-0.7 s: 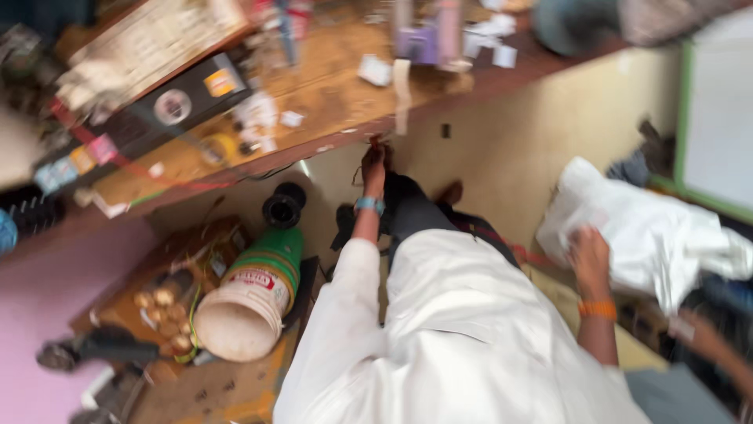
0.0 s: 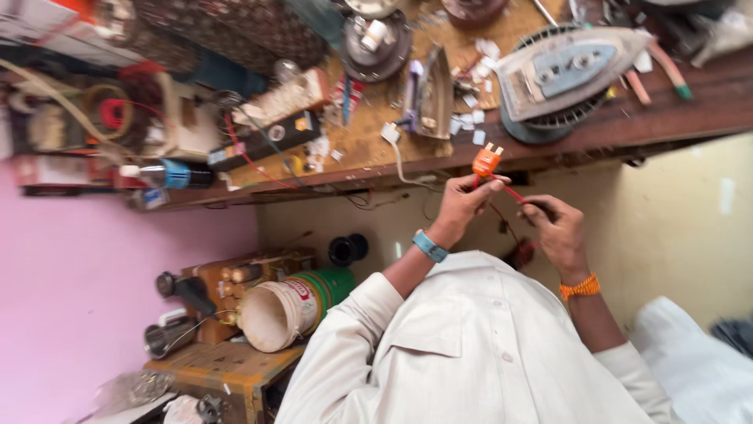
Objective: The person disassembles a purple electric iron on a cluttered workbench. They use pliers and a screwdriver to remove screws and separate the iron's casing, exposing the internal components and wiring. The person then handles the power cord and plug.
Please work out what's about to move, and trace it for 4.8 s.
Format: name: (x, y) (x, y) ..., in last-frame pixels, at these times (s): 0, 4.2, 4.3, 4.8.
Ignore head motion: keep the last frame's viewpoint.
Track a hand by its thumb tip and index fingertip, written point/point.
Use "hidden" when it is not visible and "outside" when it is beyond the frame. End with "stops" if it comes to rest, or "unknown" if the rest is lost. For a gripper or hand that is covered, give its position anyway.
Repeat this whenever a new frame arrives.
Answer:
red test lead wire with orange plug: (504, 186) (514, 253) (563, 272) (515, 197)
left hand: (500, 185)/(507, 183) (293, 121)/(295, 108) (310, 133)/(318, 125) (513, 186)/(524, 179)
right hand: (525, 207)/(522, 203) outside/(740, 287) (728, 283)/(716, 277) (514, 199)/(517, 194)

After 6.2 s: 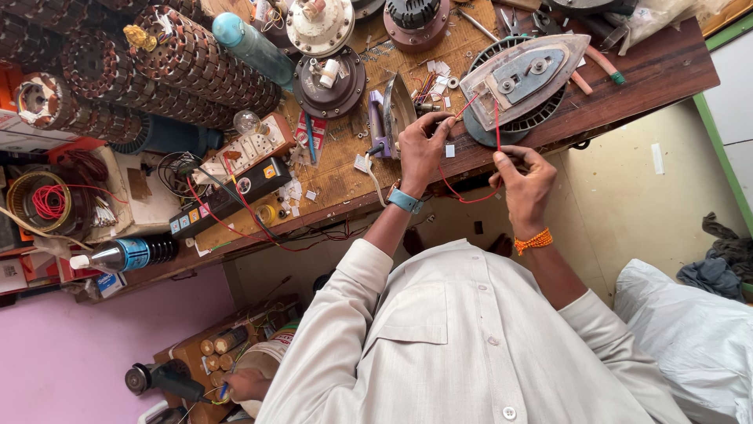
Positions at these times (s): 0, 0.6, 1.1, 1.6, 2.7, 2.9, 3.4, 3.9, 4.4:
red test lead wire with orange plug: (471, 200) (466, 200) (465, 200) (464, 199) (466, 200) (467, 198) (484, 203) (487, 203) (496, 206)
right hand: (499, 154)/(500, 151) (488, 158)/(489, 156) (485, 159)/(486, 156) (484, 157)/(485, 154) (486, 155)/(485, 153) (494, 158)/(496, 150) (528, 159)/(529, 150) (536, 157)/(535, 150) (541, 150)/(540, 149)

